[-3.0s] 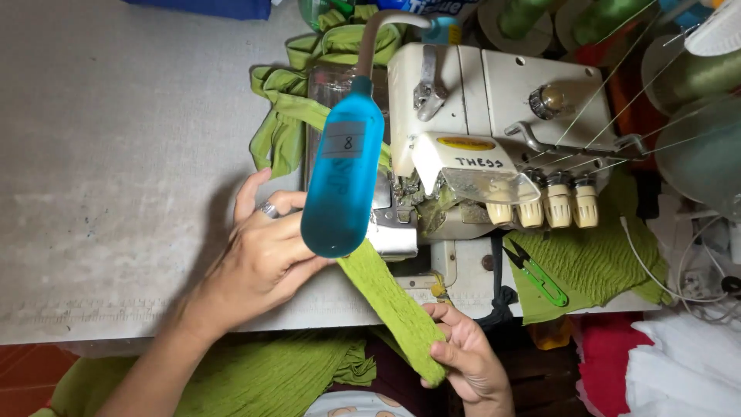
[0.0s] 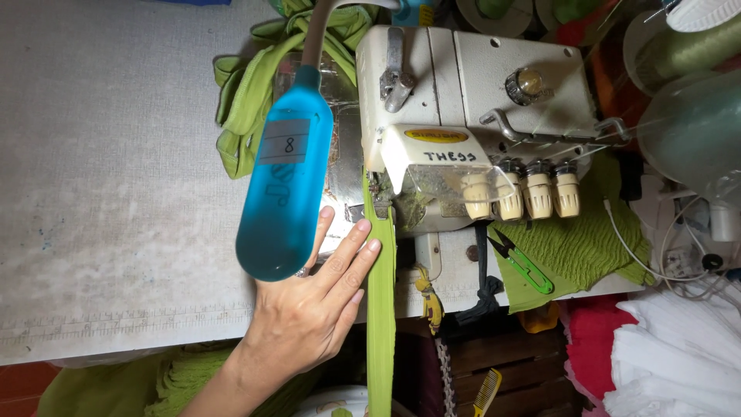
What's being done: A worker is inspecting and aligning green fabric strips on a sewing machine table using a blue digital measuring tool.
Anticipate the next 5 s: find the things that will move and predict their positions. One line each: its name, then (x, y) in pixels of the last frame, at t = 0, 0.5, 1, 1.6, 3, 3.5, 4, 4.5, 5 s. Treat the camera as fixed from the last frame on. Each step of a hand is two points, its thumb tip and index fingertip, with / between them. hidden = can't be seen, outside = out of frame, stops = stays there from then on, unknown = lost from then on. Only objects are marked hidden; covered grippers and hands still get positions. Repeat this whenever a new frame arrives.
green fabric strip: (381, 313) (381, 290) (377, 280) (380, 260) (296, 86) stops
green fabric strip: hidden hidden hidden hidden hidden (241, 399) (227, 402) (322, 371) (408, 309)
left hand: (358, 288)/(376, 245) (357, 288)/(378, 246) (355, 289)/(378, 249) (353, 297)/(384, 252) (349, 378)/(315, 386) (251, 401)/(233, 410) unknown

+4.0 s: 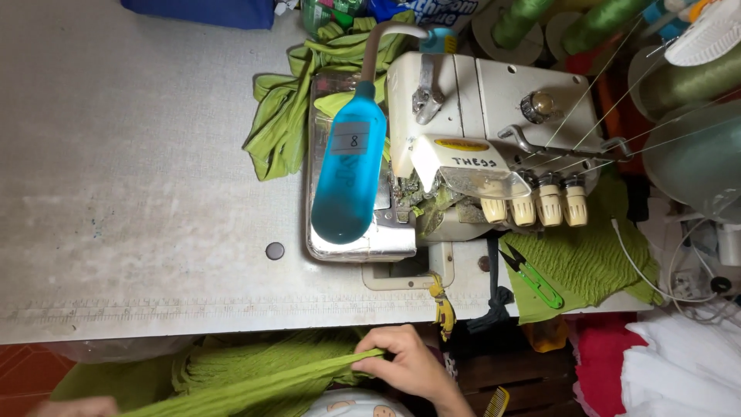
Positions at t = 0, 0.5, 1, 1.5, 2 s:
green fabric strip: (249, 388) (344, 358) (424, 306) (381, 286) (408, 294)
right hand: (348, 366)/(354, 363) (361, 411)/(354, 325) (390, 316)/(394, 288) (388, 349)/(399, 353) (472, 350)/(461, 332)

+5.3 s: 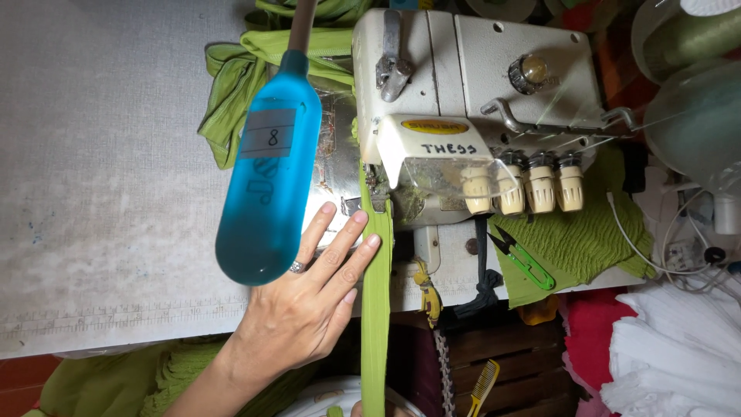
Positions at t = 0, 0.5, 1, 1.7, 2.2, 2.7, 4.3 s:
green fabric strip: (375, 307) (376, 294) (375, 276) (378, 244) (375, 213) (355, 134) (277, 111)
left hand: (346, 286)/(375, 239) (346, 287)/(373, 241) (345, 287)/(374, 241) (346, 293)/(380, 241) (342, 286)/(383, 238) (370, 262)/(387, 215) outside

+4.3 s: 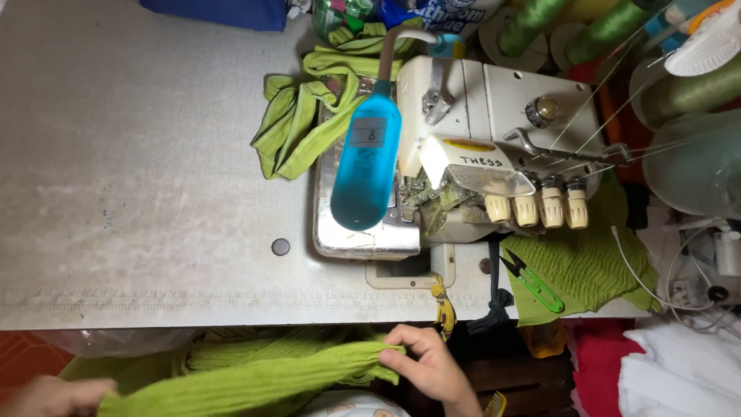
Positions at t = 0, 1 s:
green fabric strip: (255, 380) (409, 296)
left hand: outside (352, 248)/(381, 223)
right hand: (378, 354)/(382, 359) (447, 365)/(425, 345)

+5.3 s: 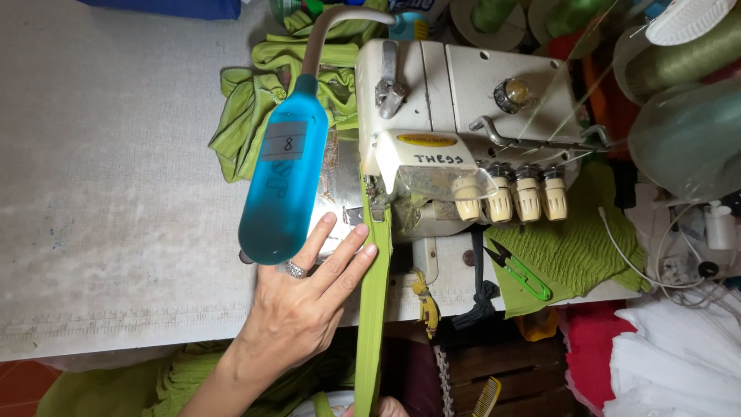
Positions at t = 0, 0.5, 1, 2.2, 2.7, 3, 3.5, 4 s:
green fabric strip: (373, 303) (374, 292) (374, 277) (376, 247) (372, 224) (358, 156) (298, 86) (206, 86)
left hand: (338, 283)/(373, 249) (337, 284)/(374, 251) (339, 286)/(371, 253) (354, 298)/(376, 258) (349, 286)/(375, 254) (345, 276)/(380, 238) (299, 204)/(303, 155) (56, 36)/(65, 26)

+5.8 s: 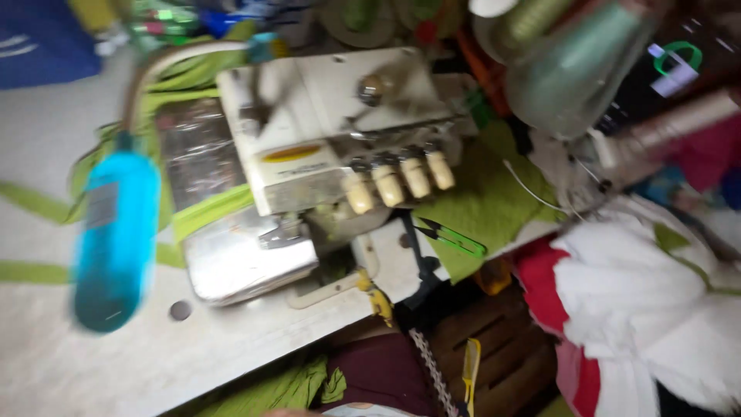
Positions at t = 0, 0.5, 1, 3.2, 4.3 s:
green fabric strip: hidden (331, 382) (313, 391) (285, 359) (305, 316)
right hand: outside/(249, 416) (317, 382)/(318, 384) outside/(276, 348) unknown

